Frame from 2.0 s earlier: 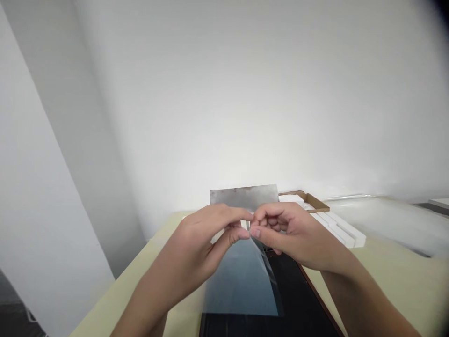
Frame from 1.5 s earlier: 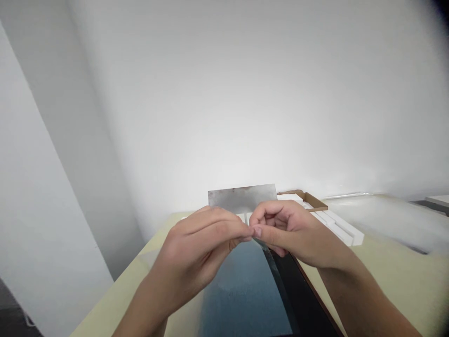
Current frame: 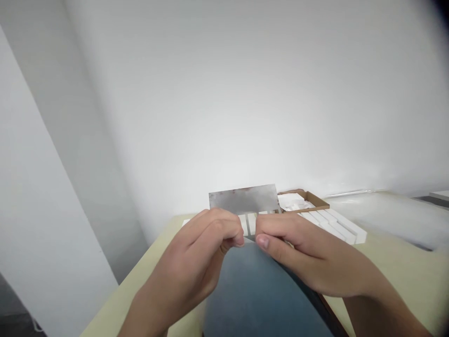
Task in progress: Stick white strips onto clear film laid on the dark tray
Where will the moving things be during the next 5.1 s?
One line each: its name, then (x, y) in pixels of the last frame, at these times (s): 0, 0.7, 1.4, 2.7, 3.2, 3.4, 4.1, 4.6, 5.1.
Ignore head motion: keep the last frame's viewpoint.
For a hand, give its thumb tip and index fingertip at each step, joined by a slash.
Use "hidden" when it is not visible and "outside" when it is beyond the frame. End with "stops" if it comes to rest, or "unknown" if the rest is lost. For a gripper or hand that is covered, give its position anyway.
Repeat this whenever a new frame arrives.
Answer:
clear plastic film sheet: (267, 290) (297, 288) (303, 263) (287, 223) (312, 249) (323, 261) (374, 314) hidden hidden
translucent white strip: hidden hidden hidden hidden hidden (214, 329) (196, 292) (212, 326) outside
translucent white strip: hidden hidden hidden hidden hidden (223, 321) (207, 286) (229, 321) outside
left hand: (224, 235)/(240, 247) (221, 244)/(249, 264) (221, 244)/(252, 265) (208, 266)/(232, 305) outside (218, 275)/(210, 287) (220, 245)/(228, 234) (225, 300)/(248, 284) outside/(232, 319)
right hand: (255, 239)/(282, 257) (285, 224)/(310, 249) (303, 202)/(321, 231) (331, 170)/(344, 196) unknown

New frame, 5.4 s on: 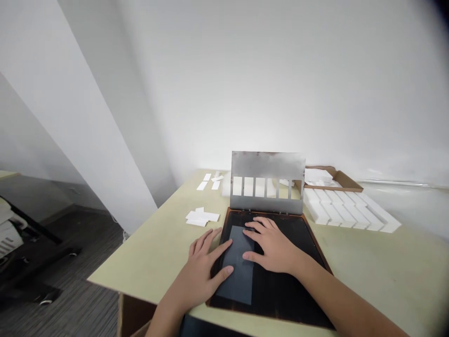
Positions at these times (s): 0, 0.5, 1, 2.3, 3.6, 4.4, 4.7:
translucent white strip: (227, 265) (228, 260) (229, 259) (231, 248) (231, 243) stops
translucent white strip: (244, 267) (244, 260) (247, 259) (246, 249) (247, 244) stops
right hand: (243, 257)/(242, 233) (239, 269)/(242, 230) (241, 269)/(242, 229) (248, 242)/(248, 231) (248, 241)/(248, 225) stops

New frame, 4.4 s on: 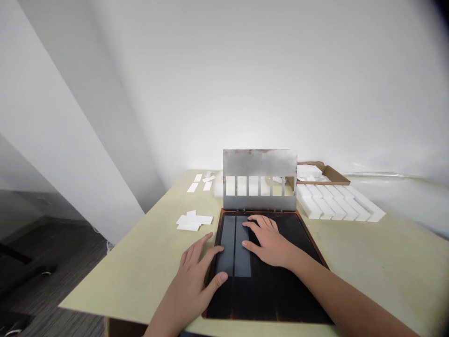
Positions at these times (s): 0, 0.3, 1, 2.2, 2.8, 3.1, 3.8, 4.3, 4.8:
clear plastic film sheet: hidden hidden hidden (373, 284) (299, 186) (284, 213) (283, 201) (290, 212) (300, 211)
translucent white strip: (227, 245) (226, 245) (240, 235) stops
left hand: (222, 272)/(222, 250) (221, 272)/(222, 250) (219, 268)/(223, 248) (250, 183)/(256, 163) (294, 181)/(310, 165) (274, 174)/(283, 181) (269, 173)/(278, 181) (276, 180)/(283, 188) (281, 168)/(288, 171)
right hand: (244, 242)/(243, 226) (244, 242)/(243, 226) (313, 210)/(305, 199) (363, 273)/(349, 240) (303, 182)/(309, 193) (290, 186)/(286, 192) (294, 180)/(285, 186) (292, 183)/(291, 187) (294, 167)/(292, 175)

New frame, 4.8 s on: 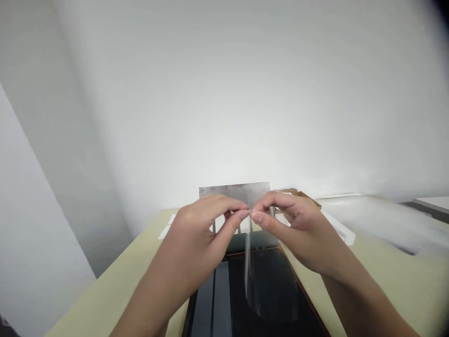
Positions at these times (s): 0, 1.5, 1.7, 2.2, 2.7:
clear plastic film sheet: (263, 262) (249, 237) (246, 247) (245, 244) (244, 266)
left hand: (243, 215)/(250, 217) (234, 215)/(252, 217) (235, 213)/(251, 218) (237, 211)/(249, 219) (230, 203)/(233, 211)
right hand: (255, 213)/(254, 221) (257, 219)/(256, 225) (256, 218)/(257, 225) (256, 220)/(256, 226) (261, 220)/(254, 221)

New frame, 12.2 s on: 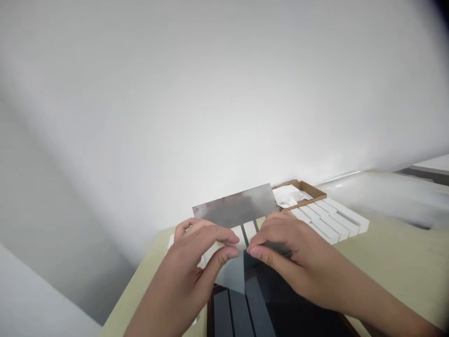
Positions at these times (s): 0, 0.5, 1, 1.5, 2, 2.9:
clear plastic film sheet: (247, 262) (256, 282) (251, 293) (259, 307) (262, 321) (258, 314)
left hand: (231, 248)/(236, 248) (233, 247)/(232, 224) (244, 275)/(258, 259) (243, 275)/(261, 284) (250, 293)/(270, 287) (251, 297)/(272, 314)
right hand: (255, 249)/(254, 261) (258, 254)/(252, 262) (253, 265)/(248, 271) (262, 276)/(259, 292) (269, 287)/(262, 305) (279, 300)/(290, 321)

